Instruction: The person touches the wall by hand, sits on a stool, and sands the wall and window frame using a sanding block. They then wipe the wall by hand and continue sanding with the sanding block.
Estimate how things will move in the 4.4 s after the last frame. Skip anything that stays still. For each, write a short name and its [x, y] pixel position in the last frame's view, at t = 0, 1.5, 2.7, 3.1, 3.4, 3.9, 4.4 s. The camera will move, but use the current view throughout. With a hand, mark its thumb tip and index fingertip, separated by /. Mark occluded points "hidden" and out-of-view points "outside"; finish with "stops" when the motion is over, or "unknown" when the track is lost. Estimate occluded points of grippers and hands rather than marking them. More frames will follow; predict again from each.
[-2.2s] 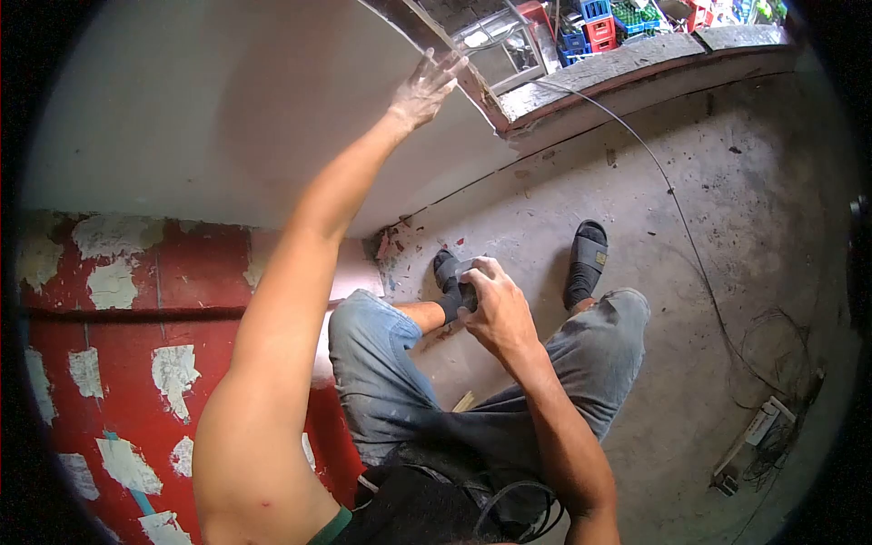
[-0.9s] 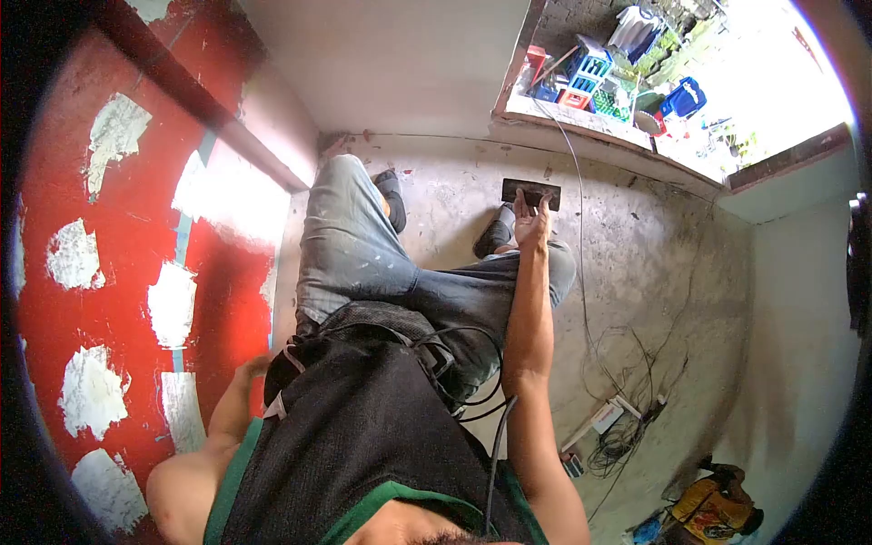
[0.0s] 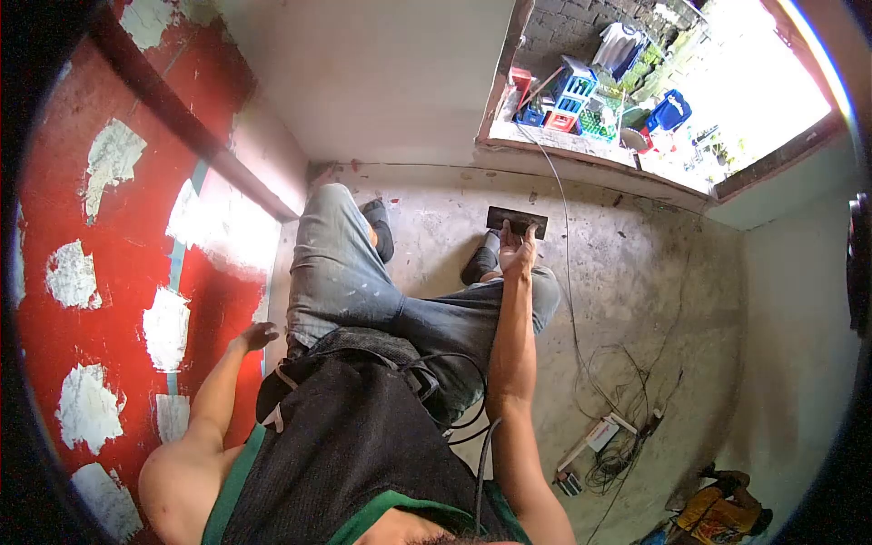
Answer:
dark rectangular sanding block: [516, 223] [510, 211] [502, 205] [502, 185] [488, 162] [502, 125] [478, 171]
left hand: [279, 336]/[276, 326] [291, 334]/[294, 330] [272, 325]/[280, 318] [343, 159]/[346, 147] [361, 173]/[361, 158] [347, 176]/[340, 168] [348, 178]/[345, 171]
right hand: [537, 223]/[522, 218] [529, 211]/[514, 205] [520, 206]/[508, 205] [509, 185]/[506, 189] [491, 163]/[491, 166] [500, 129]/[503, 129] [479, 171]/[477, 173]

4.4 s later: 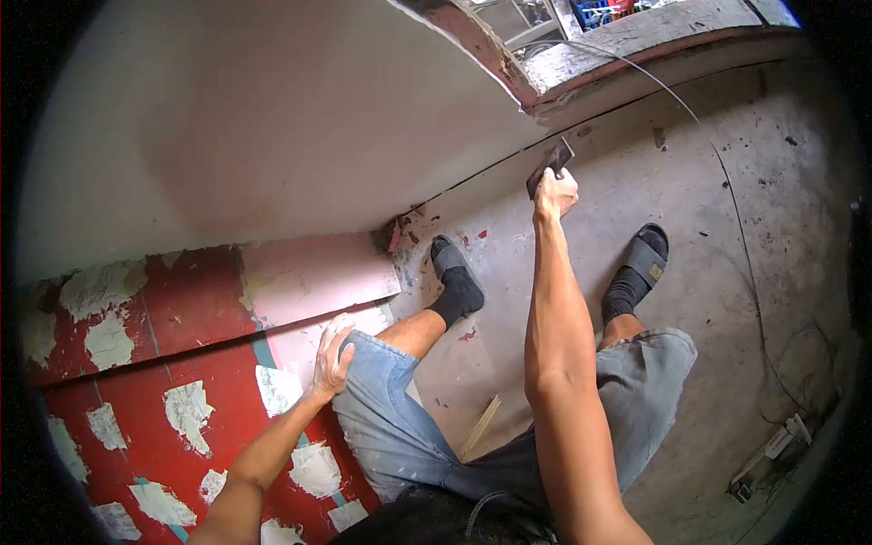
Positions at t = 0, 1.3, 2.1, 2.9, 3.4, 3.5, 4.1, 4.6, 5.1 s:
dark rectangular sanding block: [549, 168] [593, 250] [580, 242] [571, 237] stops
left hand: [351, 347]/[351, 325] [375, 207]/[359, 156] [388, 74]/[368, 8] [422, 95]/[424, 38] [417, 124]/[434, 80] [409, 121]/[421, 75] [398, 85]/[389, 23] [443, 118]/[463, 77] [306, 39]/outside
right hand: [551, 170]/[550, 169] [593, 244]/[603, 247] [584, 240]/[591, 239] [575, 234]/[581, 237] [572, 234]/[576, 234] [571, 233]/[576, 235] [575, 235]/[580, 235] [574, 234]/[578, 234] [573, 226]/[579, 228]

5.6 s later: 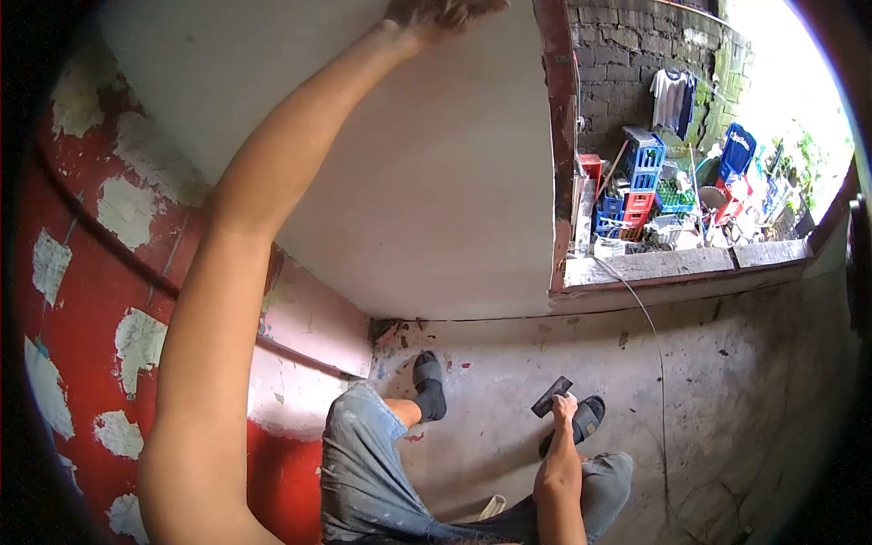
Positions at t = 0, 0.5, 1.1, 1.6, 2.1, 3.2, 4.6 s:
dark rectangular sanding block: [552, 396] [550, 397] [550, 394] [549, 391] [549, 391] [546, 389] [505, 338]
left hand: [504, 6]/outside [517, 63]/outside [523, 177]/[543, 132] [518, 232]/[541, 195] unknown
right hand: [556, 396]/[559, 397] [555, 396]/[556, 397] [554, 391]/[556, 394] [553, 389]/[555, 394] [553, 390]/[555, 394] [549, 389]/[550, 392] [511, 333]/[513, 318]

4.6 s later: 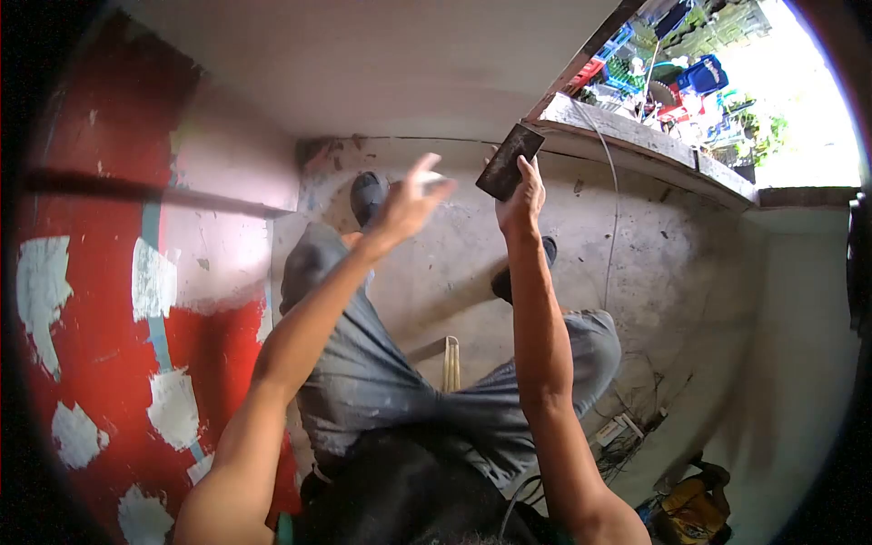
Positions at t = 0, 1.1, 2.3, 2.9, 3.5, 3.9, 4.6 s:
dark rectangular sanding block: [510, 162] [560, 131] [539, 91] [538, 82] [541, 81] [525, 86] [530, 86]
left hand: [439, 183]/[425, 167] [312, 329]/[311, 329] [501, 132]/[508, 118] [522, 105]/[540, 93] [550, 108]/[549, 83] [545, 111]/[537, 88] [546, 111]/[540, 90]
right hand: [521, 158]/[519, 140] [581, 130]/[572, 116] [538, 99]/[544, 86] [539, 93]/[548, 85] [595, 160]/[588, 144] [550, 242]/[552, 243] [557, 231]/[560, 231]

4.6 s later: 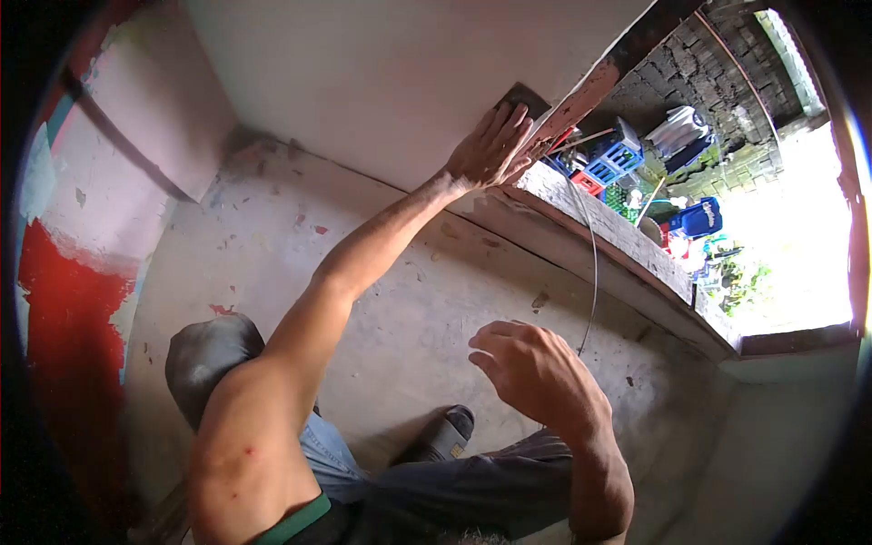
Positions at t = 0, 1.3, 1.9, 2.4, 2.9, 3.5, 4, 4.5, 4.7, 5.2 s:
dark rectangular sanding block: [515, 113] [535, 90] [518, 118] [515, 119] [525, 114] [511, 124] [517, 115] [558, 84] [522, 108] [505, 117]
left hand: [528, 162]/[528, 120] [556, 154]/[547, 99] [538, 167]/[537, 115] [540, 168]/[532, 115] [546, 168]/[541, 113] [533, 174]/[528, 121] [543, 166]/[536, 103] [578, 145]/[572, 79] [546, 162]/[542, 103] [526, 161]/[525, 109]
right hand: [481, 353]/[486, 355] [486, 335]/[488, 332] [479, 335]/[481, 328] [484, 341]/[485, 331] [489, 343]/[500, 347] [494, 349]/[498, 346] [501, 348]/[506, 352] [503, 344]/[506, 347] [497, 344]/[501, 343] [484, 349]/[491, 346]

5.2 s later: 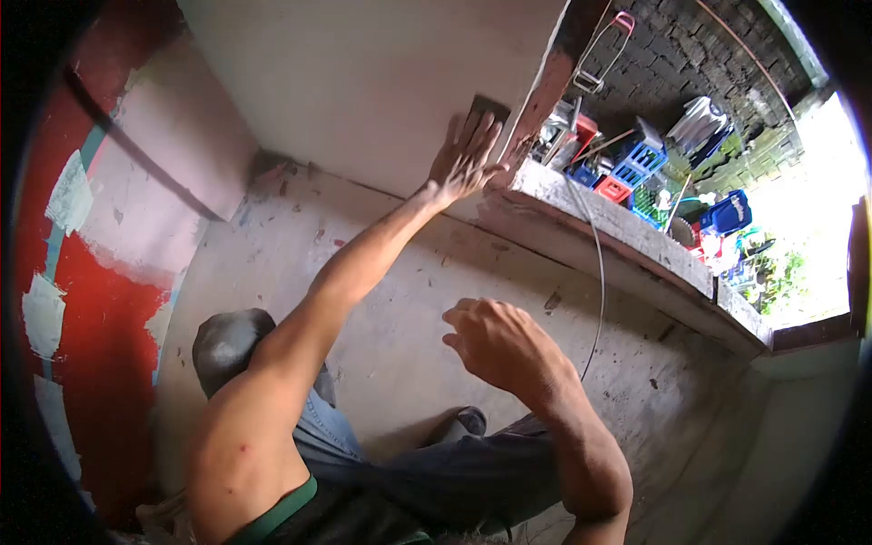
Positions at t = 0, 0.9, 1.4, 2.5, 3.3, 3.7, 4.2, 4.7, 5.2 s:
dark rectangular sanding block: [484, 123] [499, 127] [506, 111] hidden [499, 93] [480, 110] [498, 89] [492, 127] [485, 135]
left hand: [510, 162]/[501, 112] [521, 169]/[512, 116] [528, 151]/[525, 98] [551, 94]/[535, 22] [519, 148]/[511, 93] [509, 157]/[504, 98] [524, 138]/[521, 81] [517, 170]/[513, 119] [503, 179]/[501, 130]
right hand: [455, 333]/[464, 332] [456, 336]/[460, 321] [456, 336]/[459, 320] [450, 343]/[460, 331] [414, 388]/[425, 388] [598, 257]/[596, 226] [725, 202]/[742, 156] [448, 354]/[457, 329] [463, 348]/[477, 324]

